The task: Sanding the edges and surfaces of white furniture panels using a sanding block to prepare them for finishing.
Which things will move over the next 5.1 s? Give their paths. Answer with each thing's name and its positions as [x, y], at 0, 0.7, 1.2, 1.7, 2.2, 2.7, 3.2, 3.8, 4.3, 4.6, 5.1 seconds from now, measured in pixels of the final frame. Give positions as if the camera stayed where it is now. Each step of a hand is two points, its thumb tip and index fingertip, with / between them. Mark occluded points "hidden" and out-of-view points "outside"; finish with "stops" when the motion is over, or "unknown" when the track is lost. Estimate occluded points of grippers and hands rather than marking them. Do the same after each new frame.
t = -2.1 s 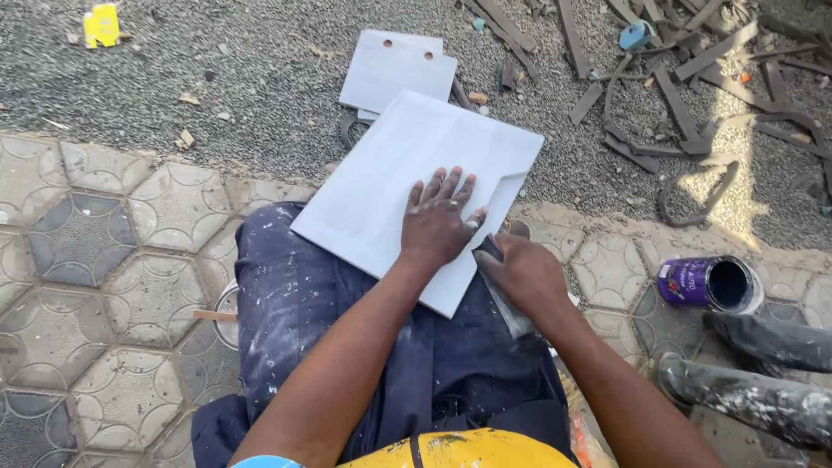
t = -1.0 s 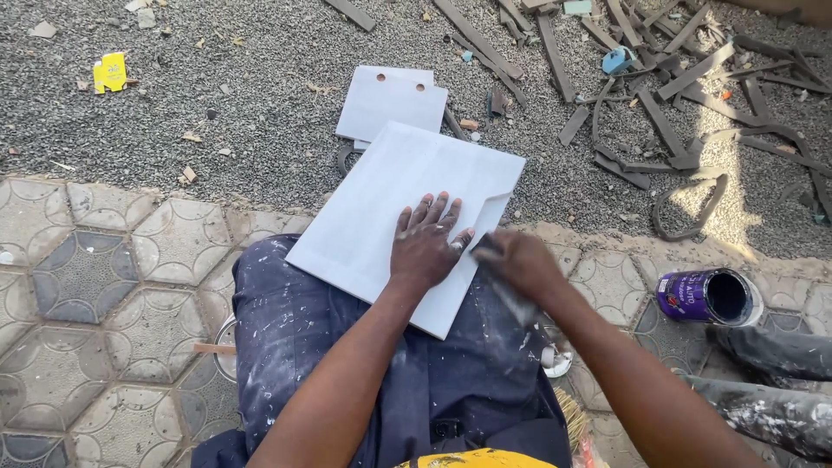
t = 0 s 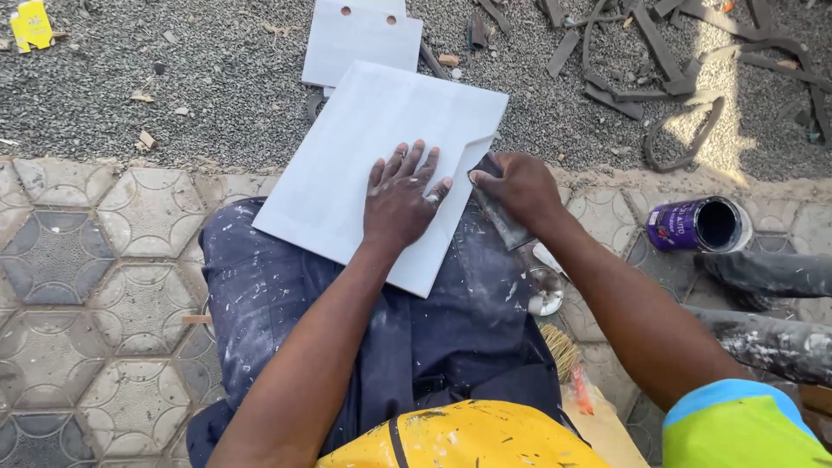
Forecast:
large white panel with handle notch: [383, 172] [385, 168] [385, 169] [385, 170] [382, 170] [383, 169] [385, 170] [381, 169] [376, 169] [364, 179] [320, 158]
dark sandpaper sanding block: [499, 205] [484, 208] [482, 268] [490, 223] [523, 147] [527, 128] [508, 172] [523, 158] [502, 157] [478, 173] [417, 218]
left hand: [451, 179]/[436, 153] [448, 175]/[437, 149] [447, 177]/[438, 151] [445, 180]/[436, 152] [453, 191]/[435, 150] [451, 191]/[435, 151] [439, 186]/[436, 151] [429, 181]/[433, 150] [444, 190]/[443, 177] [402, 188]/[418, 189] [376, 146]/[382, 152]
right hand: [472, 179]/[485, 172] [458, 184]/[470, 190] [452, 230]/[475, 242] [456, 200]/[470, 206] [484, 146]/[491, 152] [502, 135]/[505, 135] [467, 199]/[465, 202] [484, 173]/[481, 177] [491, 172]/[496, 159] [459, 175]/[467, 174] [400, 211]/[411, 214]

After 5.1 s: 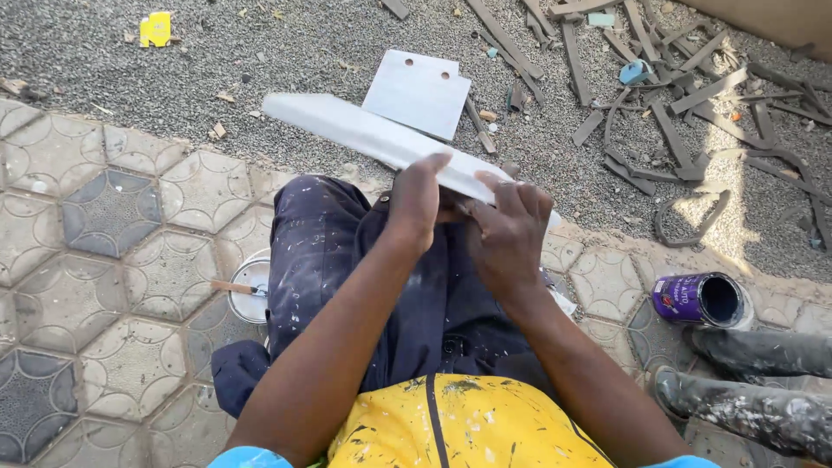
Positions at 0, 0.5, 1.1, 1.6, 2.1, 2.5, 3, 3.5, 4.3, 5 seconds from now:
large white panel with handle notch: [403, 149] [354, 107] [407, 128] [403, 125] [409, 124] [403, 126] [400, 131] [396, 133] [392, 136] [399, 133]
dark sandpaper sanding block: [471, 208] [499, 222] [455, 276] [440, 283] [446, 269] [433, 258] [447, 277] [424, 258] [443, 281] [427, 266]
left hand: [451, 146]/[445, 162] [405, 132]/[382, 118] [432, 179]/[401, 157] [417, 177]/[390, 147] [416, 173]/[398, 146] [419, 169]/[392, 139] [421, 165]/[401, 149] [410, 170]/[402, 162] [405, 172]/[395, 159] [410, 178]/[396, 157]
right hand: [458, 200]/[465, 205] [520, 194]/[521, 192] [428, 235]/[443, 238] [425, 235]/[441, 240] [423, 224]/[439, 227] [419, 213]/[432, 216] [428, 230]/[445, 236] [412, 214]/[429, 218] [426, 240]/[445, 245] [412, 220]/[430, 223]

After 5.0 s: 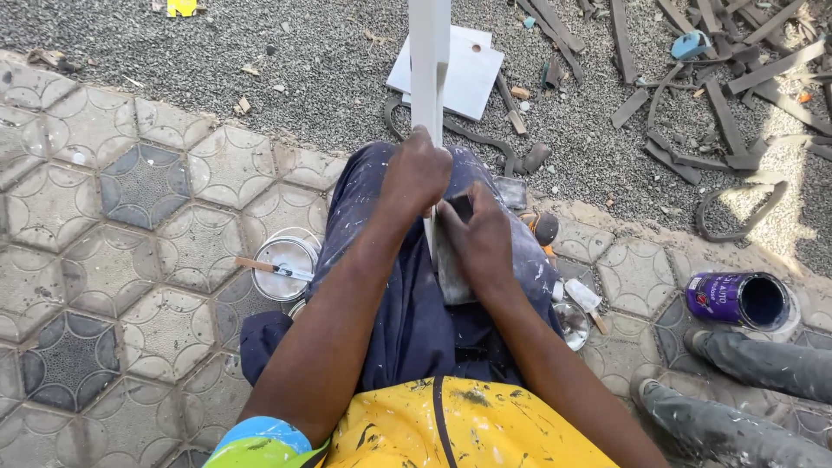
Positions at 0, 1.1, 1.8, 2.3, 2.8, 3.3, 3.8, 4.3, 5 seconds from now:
large white panel with handle notch: [428, 114] [435, 106] [434, 107] [436, 105] [433, 104] [426, 105] [387, 117] [451, 88] [509, 151]
dark sandpaper sanding block: [452, 254] [465, 257] [464, 255] [466, 240] [462, 248] [457, 249] [467, 258] [500, 233] [557, 219]
left hand: [437, 162]/[424, 139] [447, 157]/[437, 149] [444, 160]/[435, 152] [447, 157]/[437, 151] [449, 157]/[440, 153] [431, 150]/[427, 151] [405, 155]/[392, 143] [429, 108]/[436, 82] [500, 128]/[519, 126]
right hand: [439, 206]/[457, 210] [442, 211]/[460, 216] [443, 211]/[460, 215] [449, 196]/[459, 199] [443, 204]/[458, 205] [436, 207]/[452, 209] [446, 213]/[458, 219] [491, 182]/[495, 189] [558, 179]/[573, 149]

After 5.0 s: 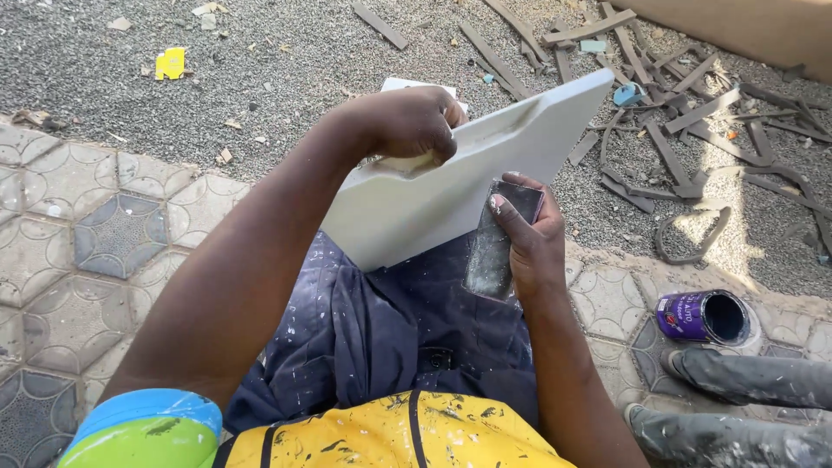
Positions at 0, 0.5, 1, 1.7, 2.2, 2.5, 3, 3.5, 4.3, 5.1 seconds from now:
large white panel with handle notch: [449, 182] [442, 165] [436, 164] [470, 162] [440, 155] [394, 120] [424, 208] [420, 259] [437, 261] [439, 262]
dark sandpaper sanding block: [499, 242] [474, 236] [460, 229] [456, 199] [485, 184] [510, 198] [580, 252] [517, 228] [526, 253] [527, 235]
left hand: [436, 161]/[455, 160] [374, 136]/[390, 138] [372, 177]/[393, 153] [409, 178]/[390, 166] [389, 77]/[369, 91] unknown
right hand: [494, 204]/[507, 179] [462, 195]/[484, 168] [439, 191]/[470, 172] [452, 164]/[499, 164] [471, 158]/[508, 145] [498, 172]/[512, 153] [568, 244]/[570, 244] [518, 249]/[509, 231] [521, 256]/[516, 246] [515, 225]/[516, 224]

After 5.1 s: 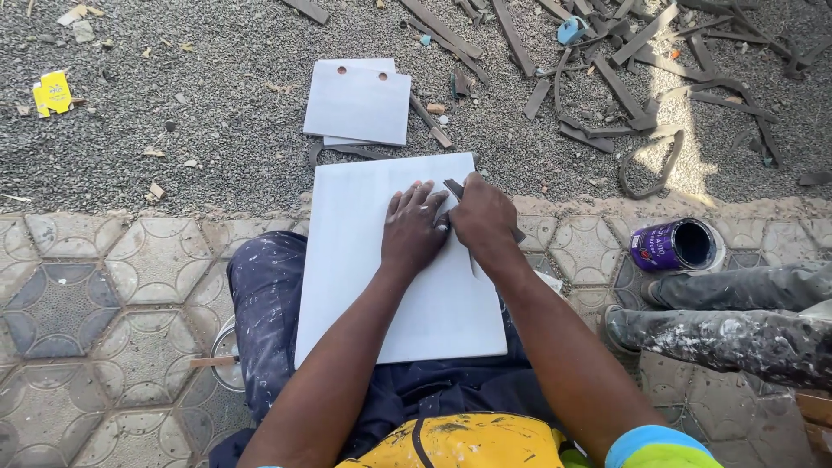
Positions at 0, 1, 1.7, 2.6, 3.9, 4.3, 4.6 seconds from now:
dark sandpaper sanding block: [481, 211] [461, 209] [469, 242] [472, 214] [470, 213] [475, 220] [483, 246]
left hand: [446, 216]/[445, 195] [442, 211]/[438, 193] [442, 209]/[435, 194] [446, 208]/[438, 192] [442, 207]/[433, 190] stops
right hand: [467, 203]/[469, 200] [465, 198]/[464, 190] [466, 220]/[465, 208] [467, 198]/[471, 191] [458, 204]/[462, 193] [461, 207]/[464, 202] [467, 237]/[468, 230]

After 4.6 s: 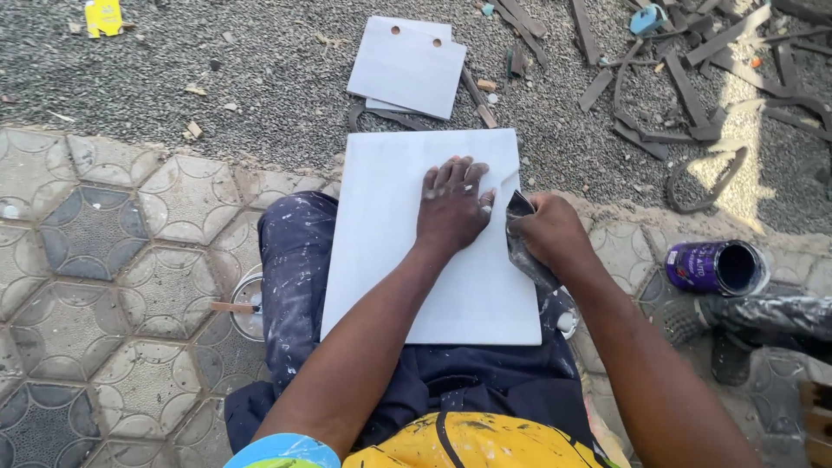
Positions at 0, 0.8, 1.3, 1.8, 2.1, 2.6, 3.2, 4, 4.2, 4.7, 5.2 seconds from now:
large white panel with handle notch: [430, 234] [430, 239] [423, 230] [418, 221] [416, 204] [425, 170] [404, 197] [368, 222] [356, 224] stops
dark sandpaper sanding block: [528, 241] [526, 258] [544, 258] [517, 203] [516, 210] [536, 210] [498, 194] [504, 183] [480, 185] [482, 190] [500, 228]
left hand: [493, 191]/[484, 171] [493, 196]/[484, 176] [499, 225]/[478, 179] [502, 213]/[485, 165] [504, 210]/[497, 159] [461, 222]/[491, 171] [471, 263]/[479, 255] [465, 248]/[456, 216] [457, 245]/[452, 213] [449, 253]/[453, 222] [443, 245]/[445, 217]
right hand: [513, 229]/[513, 222] [520, 255]/[512, 234] [523, 241]/[520, 232] [518, 213]/[511, 195] [517, 231]/[511, 207] [537, 208]/[535, 193] [502, 211]/[490, 195] [484, 206]/[483, 192] [475, 210]/[480, 200] [484, 207]/[494, 204] [489, 237]/[487, 201]

